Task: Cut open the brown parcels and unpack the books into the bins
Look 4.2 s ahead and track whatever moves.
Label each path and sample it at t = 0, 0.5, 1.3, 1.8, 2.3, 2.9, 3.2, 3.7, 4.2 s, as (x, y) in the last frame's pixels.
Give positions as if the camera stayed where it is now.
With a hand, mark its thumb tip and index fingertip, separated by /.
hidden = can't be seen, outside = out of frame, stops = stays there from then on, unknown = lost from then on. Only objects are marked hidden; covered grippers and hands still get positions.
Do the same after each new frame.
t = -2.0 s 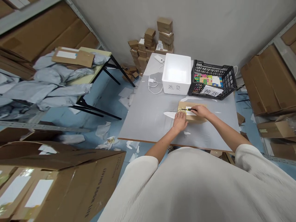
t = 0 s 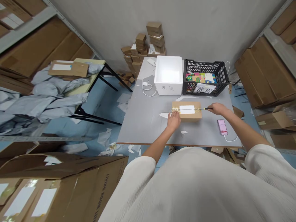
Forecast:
left hand: (179, 117)/(179, 112) (189, 117)/(191, 110) (189, 119)/(192, 110) (190, 120)/(192, 111) (190, 120)/(192, 111) (190, 120)/(193, 111) (190, 121)/(193, 111) (191, 119)/(193, 107) (190, 110)/(193, 103)
right hand: (207, 110)/(207, 110) (213, 112)/(213, 114) (208, 111)/(208, 113) (208, 115)/(210, 117) (208, 107)/(205, 107) (206, 108)/(203, 109) (207, 113)/(206, 114) (212, 114)/(212, 115) (208, 115)/(205, 113)

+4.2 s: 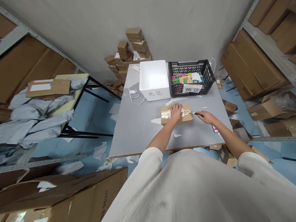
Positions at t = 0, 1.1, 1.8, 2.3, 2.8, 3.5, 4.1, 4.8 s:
brown cardboard parcel box: (176, 113) (176, 113) (177, 115) (177, 116) (178, 116) (174, 117) (170, 121) (171, 121)
black and yellow utility knife: (197, 114) (200, 110) (182, 107) (186, 109) (189, 116) (192, 115) (191, 118) (190, 118)
left hand: (180, 113)/(182, 106) (181, 112)/(181, 105) (175, 123)/(176, 117) (170, 123)/(171, 118) (178, 116)/(175, 111) (173, 129)/(182, 117) (179, 131)/(181, 120) (179, 132)/(181, 122)
right hand: (198, 115)/(195, 113) (201, 113)/(201, 107) (183, 110)/(182, 106) (186, 112)/(187, 109) (188, 119)/(189, 118) (189, 113)/(191, 115) (192, 119)/(193, 121) (191, 119)/(191, 119)

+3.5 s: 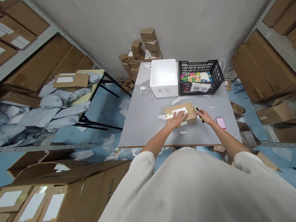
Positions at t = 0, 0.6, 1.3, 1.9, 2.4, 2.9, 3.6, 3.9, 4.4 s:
black and yellow utility knife: (199, 113) (198, 116) (196, 116) (205, 122) (200, 121) (199, 121) (202, 116) (203, 114) (207, 118)
left hand: (179, 125)/(188, 114) (185, 128)/(187, 117) (185, 128)/(187, 119) (187, 123)/(187, 113) (185, 118)/(187, 110) (185, 115)/(186, 109) (185, 117)/(186, 110) (182, 118)/(182, 112) (177, 126)/(173, 116)
right hand: (196, 111)/(197, 113) (198, 117)/(199, 119) (198, 117)/(197, 117) (201, 122)/(204, 123) (201, 122)/(198, 119) (199, 123)/(196, 119) (202, 119)/(201, 114) (203, 117)/(203, 114) (205, 121)/(207, 120)

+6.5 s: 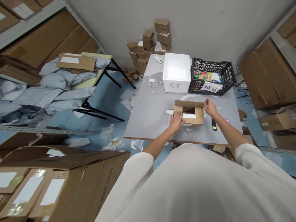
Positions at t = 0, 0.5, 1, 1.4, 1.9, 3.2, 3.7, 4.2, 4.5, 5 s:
brown cardboard parcel box: (189, 113) (188, 111) (188, 112) (188, 115) (187, 115) (187, 119) stops
left hand: (184, 120)/(184, 115) (184, 121)/(184, 116) (181, 121)/(182, 119) (181, 130)/(185, 126) (177, 129)/(176, 116) (177, 128)/(175, 119) (177, 130)/(176, 122) stops
right hand: (203, 102)/(204, 101) (200, 105)/(200, 103) (194, 108)/(197, 108) (191, 112)/(197, 105) (194, 111)/(197, 105) (185, 117)/(183, 116) (183, 120)/(179, 120) (181, 119)/(179, 120) (181, 120)/(179, 120) (183, 118)/(182, 117)

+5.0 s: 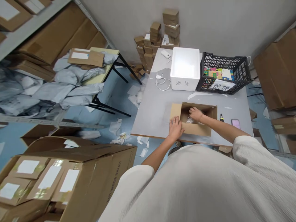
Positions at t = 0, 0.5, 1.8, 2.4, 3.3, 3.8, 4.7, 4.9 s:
brown cardboard parcel box: (194, 119) (190, 117) (185, 118) (193, 115) (183, 106) (177, 103) (153, 100) (152, 100)
small cream book with orange top: (191, 120) (203, 112) (217, 120) stops
translucent white foam wrap: (191, 120) (203, 112) (218, 121) stops
left hand: (183, 129)/(182, 122) (182, 127)/(181, 122) (181, 126)/(180, 121) (183, 116)/(178, 107) (171, 116)/(170, 106) (170, 116)/(177, 111) (152, 111)/(154, 102) (158, 109)/(161, 101)
right hand: (191, 117)/(189, 116) (214, 109)/(212, 108) (220, 123)/(221, 127) (214, 115)/(211, 113) (199, 105)/(195, 107) (191, 110)/(189, 103) (166, 98)/(168, 93) (173, 99)/(174, 94)

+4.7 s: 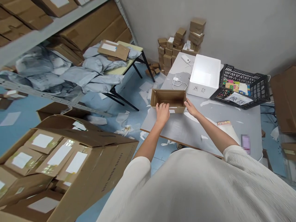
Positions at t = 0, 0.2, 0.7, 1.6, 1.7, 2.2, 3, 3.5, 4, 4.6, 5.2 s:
small cream book with orange top: (228, 131) (228, 131) (228, 131) (222, 132) (222, 132) (220, 131) (219, 130) (220, 130) (221, 130) (220, 130) (218, 130)
translucent white foam wrap: (229, 133) (229, 133) (229, 133) (222, 134) (222, 134) (219, 133) (212, 131) (210, 131) (215, 131) (210, 132) (202, 132)
left hand: (168, 111)/(171, 103) (174, 111)/(178, 103) (204, 123)/(209, 119) (217, 141)/(217, 137) (216, 140)/(216, 137) (213, 138)/(213, 135) (209, 136)/(211, 134) (206, 140)/(206, 138) (207, 139)/(207, 137) (211, 138)/(211, 133) (211, 135)/(210, 132)
right hand: (184, 101)/(185, 97) (190, 104)/(190, 99) (218, 122)/(218, 119) (230, 137)/(228, 134) (229, 137)/(227, 135) (223, 136)/(221, 135) (213, 134)/(215, 133) (212, 134)/(212, 134) (231, 131)/(228, 133) (224, 141)/(220, 138) (218, 142)/(219, 136)

